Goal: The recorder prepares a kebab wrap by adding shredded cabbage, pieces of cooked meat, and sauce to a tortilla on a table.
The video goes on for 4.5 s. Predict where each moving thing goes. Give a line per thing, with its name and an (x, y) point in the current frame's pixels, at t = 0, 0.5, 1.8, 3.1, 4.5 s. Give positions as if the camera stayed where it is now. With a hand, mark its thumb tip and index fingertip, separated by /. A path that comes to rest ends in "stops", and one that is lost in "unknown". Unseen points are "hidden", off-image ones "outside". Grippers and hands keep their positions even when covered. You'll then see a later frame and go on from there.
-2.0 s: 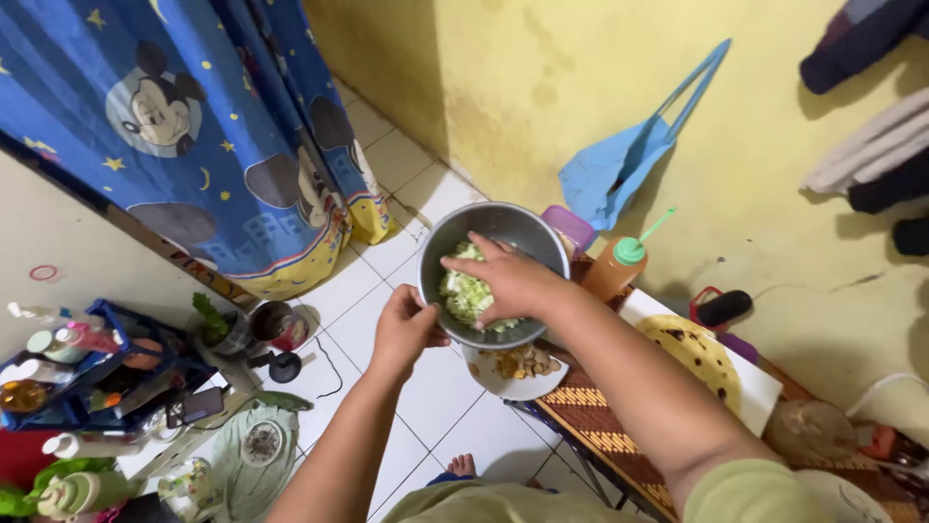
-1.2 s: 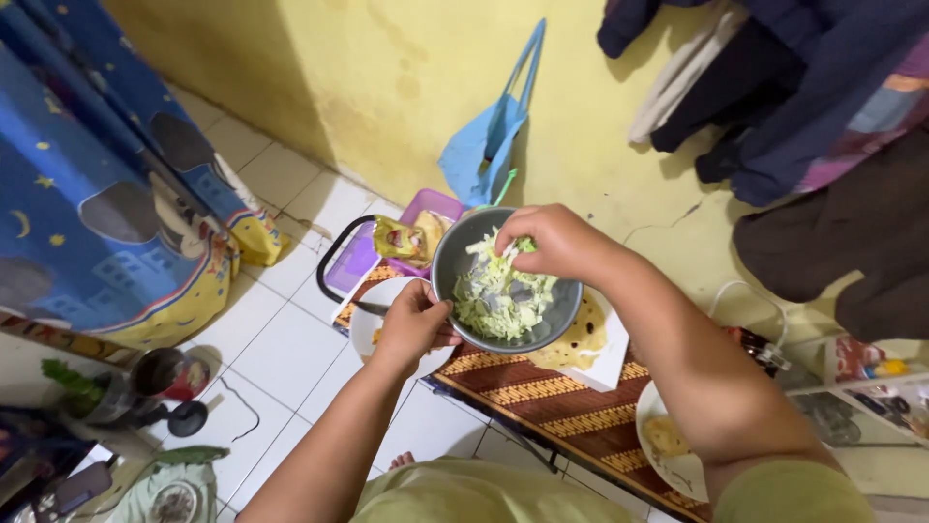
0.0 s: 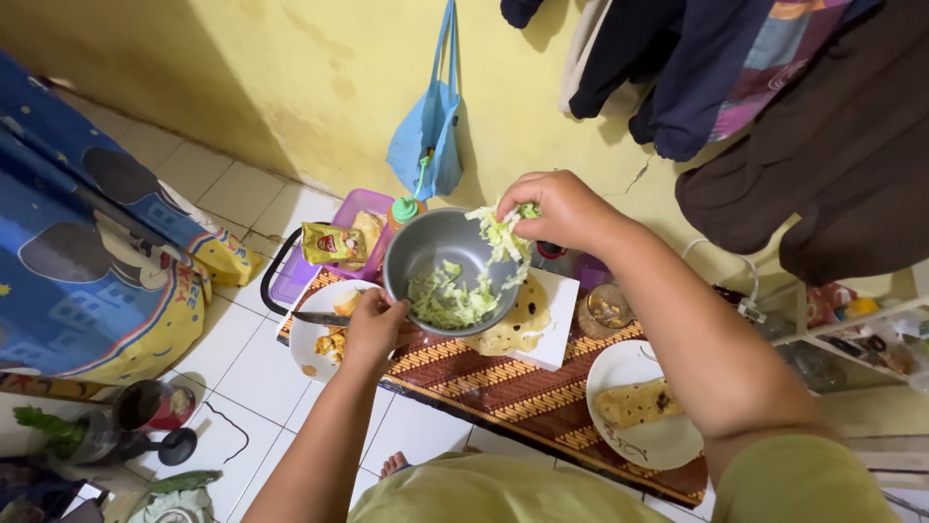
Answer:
gray metal bowl: (451, 272) (368, 288) (340, 305) stops
handful of shredded cabbage: (504, 232) (498, 274) (467, 316) (477, 316) (464, 316)
left hand: (405, 302)/(397, 302) (326, 336)/(316, 338) (300, 354)/(293, 361) (301, 365)/(293, 370) (294, 360)/(288, 367)
right hand: (521, 231)/(502, 220) (511, 279)/(493, 275) (496, 334)/(483, 306) (509, 339)/(502, 304) (488, 343)/(487, 304)

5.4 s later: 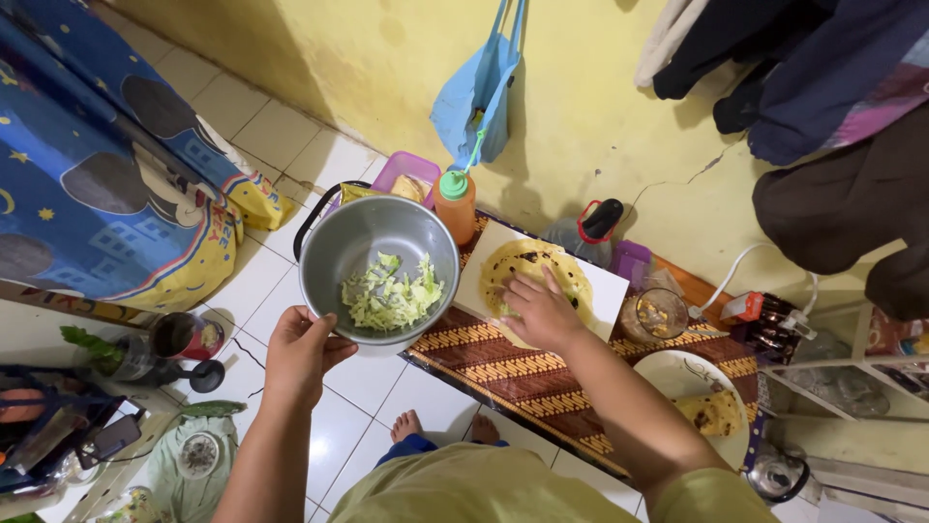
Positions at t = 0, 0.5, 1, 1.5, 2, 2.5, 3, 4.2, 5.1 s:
gray metal bowl: (379, 269) (388, 266) (474, 269) (497, 274) (478, 273) (385, 273) (363, 268) (295, 211) (304, 197)
handful of shredded cabbage: (502, 295) (533, 303) (538, 306) (545, 309) (555, 315) (555, 315) (498, 294) (470, 267) (480, 268)
pinch of shredded cabbage: hidden hidden hidden (511, 291) (524, 261) (524, 282) hidden hidden hidden
left hand: (331, 314)/(322, 319) (336, 310)/(330, 314) (418, 300)/(410, 300) (443, 301)/(437, 304) (424, 307)/(417, 308) (340, 322)/(333, 327) (320, 319)/(315, 326) (271, 244)/(266, 249) (386, 268)/(369, 231)
right hand: (505, 318)/(504, 297) (569, 313)/(552, 279) (507, 266)/(507, 234) (520, 301)/(511, 292) (525, 259)/(522, 248) (528, 280)/(528, 272) (519, 294)/(504, 280) (357, 236)/(350, 224) (498, 272)/(493, 249)

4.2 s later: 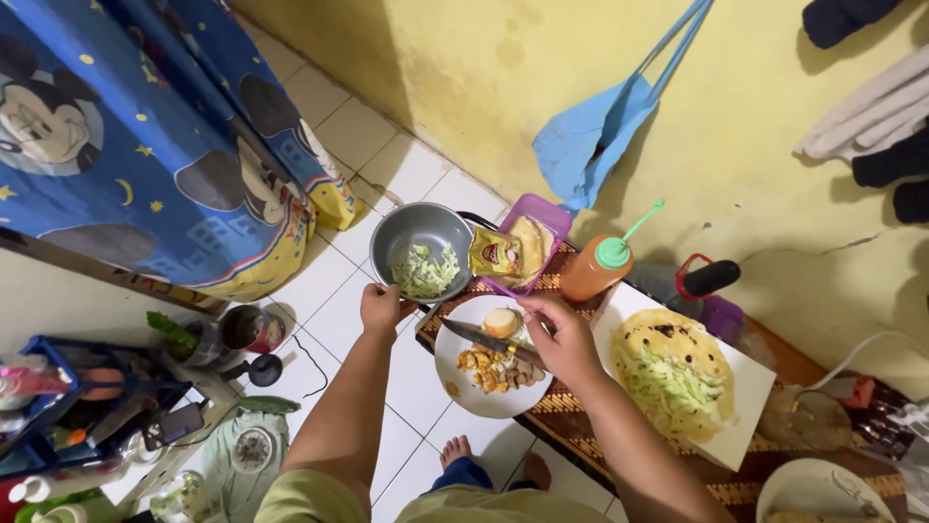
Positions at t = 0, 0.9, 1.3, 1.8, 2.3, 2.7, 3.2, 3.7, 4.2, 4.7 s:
handful of shredded cabbage: (671, 386) (666, 380) (724, 404) (717, 410) (706, 412) (701, 396) stops
clear glass cup of filling: (803, 421) (803, 421) (803, 421) (803, 421) (803, 421) (803, 421) (806, 410) (790, 411) (869, 415) (743, 372)
spoon with light blue handle: hidden hidden (879, 467) (879, 467) (879, 467) (879, 467) (879, 467) (883, 451) outside (847, 400)
left hand: (397, 286)/(391, 290) (545, 352)/(535, 310) (708, 444)/(699, 356) (689, 425)/(709, 378) (689, 417)/(707, 376) (699, 416)/(722, 371) (836, 465)/(876, 398) (859, 468)/(879, 397) outside (839, 456)/(923, 413)
right hand: (527, 317)/(521, 301) (669, 376)/(668, 350) (699, 436)/(730, 361) (708, 427)/(717, 385) (705, 419)/(714, 374) (759, 426)/(759, 374) (895, 467)/outside (908, 450)/(897, 438) outside (880, 405)/(862, 400)

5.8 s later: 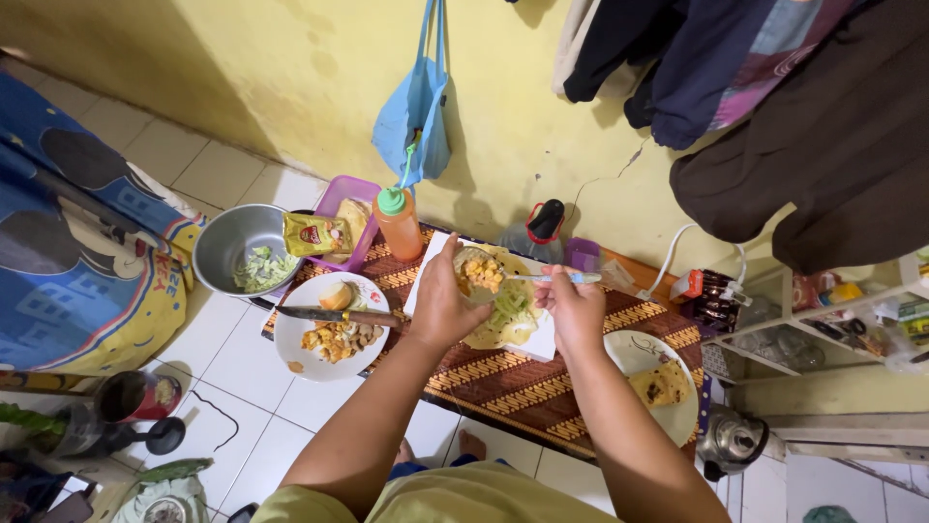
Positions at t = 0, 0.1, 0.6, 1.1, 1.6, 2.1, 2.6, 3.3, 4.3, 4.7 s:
clear glass cup of filling: (475, 275) (465, 275) (389, 296) (387, 300) (394, 299) (400, 303) (408, 298) (466, 293) (443, 281) (392, 297)
spoon with light blue handle: (540, 278) (546, 272) (547, 300) (549, 303) (547, 305) (549, 296) (562, 284) (511, 279) (537, 272) (525, 299)
left hand: (488, 305)/(451, 233) (483, 302)/(440, 233) (424, 314)/(351, 269) (422, 318)/(350, 272) (427, 318)/(358, 270) (430, 322)/(365, 272) (434, 322)/(374, 263) (473, 313)/(481, 239) (462, 305)/(412, 237) (419, 317)/(348, 258)
right hand: (558, 270)/(546, 271) (566, 267)/(554, 268) (567, 302)/(559, 298) (571, 307)/(565, 300) (558, 309)/(552, 301) (561, 302)/(555, 294) (585, 283)/(577, 279) (508, 280)/(501, 276) (558, 270)/(549, 269) (540, 299)/(533, 294)

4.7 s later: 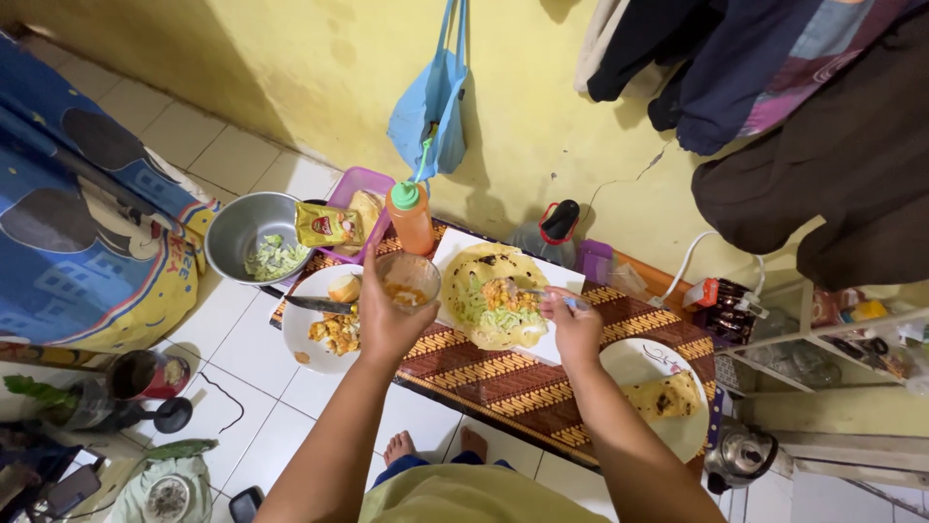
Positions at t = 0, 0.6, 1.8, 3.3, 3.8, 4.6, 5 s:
clear glass cup of filling: (408, 283) (385, 292) (419, 290) (492, 284) (490, 278) (408, 285) (405, 285)
spoon with light blue handle: (540, 293) (503, 299) (569, 286) (524, 290) (547, 283) (522, 301) (544, 275)
left hand: (435, 305)/(367, 242) (415, 312)/(343, 254) (441, 317)/(390, 251) (498, 314)/(512, 239) (491, 308)/(472, 227) (430, 311)/(377, 240) (428, 314)/(373, 240)
right hand: (555, 294)/(548, 289) (515, 307)/(511, 296) (587, 287)/(578, 282) (534, 290)/(529, 285) (569, 280)/(559, 280) (537, 319)/(532, 306) (554, 278)/(552, 270)

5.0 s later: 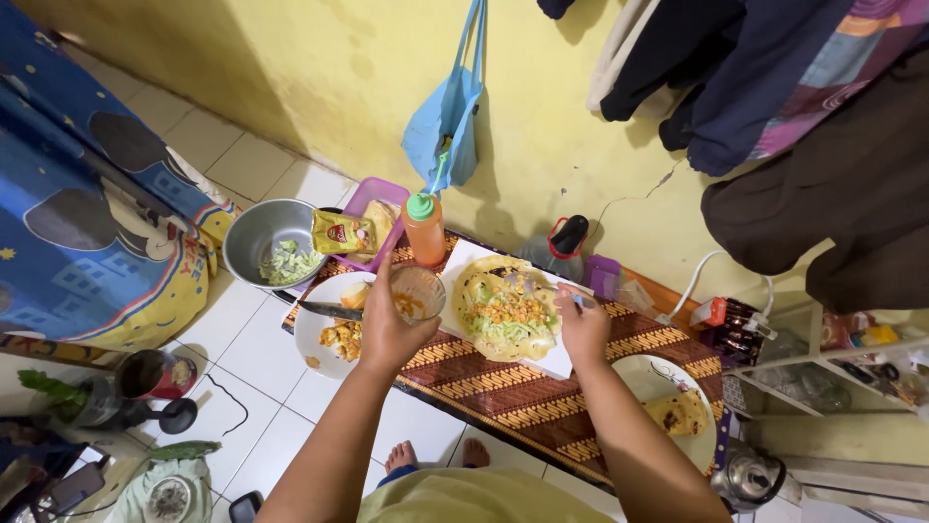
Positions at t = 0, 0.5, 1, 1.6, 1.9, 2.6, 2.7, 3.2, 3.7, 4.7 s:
clear glass cup of filling: (415, 295) (412, 294) (470, 296) (507, 294) (510, 287) (414, 306) (408, 308) (441, 303) (656, 274) (647, 317)
spoon with light blue handle: (552, 289) (523, 301) (512, 294) (545, 296) (554, 300) (539, 309) (535, 308) (567, 286) (689, 263) (668, 310)
left hand: (437, 324)/(386, 250) (434, 323)/(383, 251) (476, 326)/(454, 247) (521, 315)/(524, 244) (515, 309)/(500, 236) (438, 327)/(379, 267) (433, 329)/(372, 268) (460, 330)/(417, 255) (658, 314)/(659, 227) (632, 342)/(655, 278)
right hand: (562, 292)/(560, 285) (533, 314)/(530, 303) (532, 302)/(529, 285) (552, 297)/(547, 290) (574, 297)/(563, 297) (544, 311)/(541, 301) (540, 313)/(537, 302) (594, 286)/(584, 286) (668, 269)/(672, 253) (658, 314)/(661, 310)

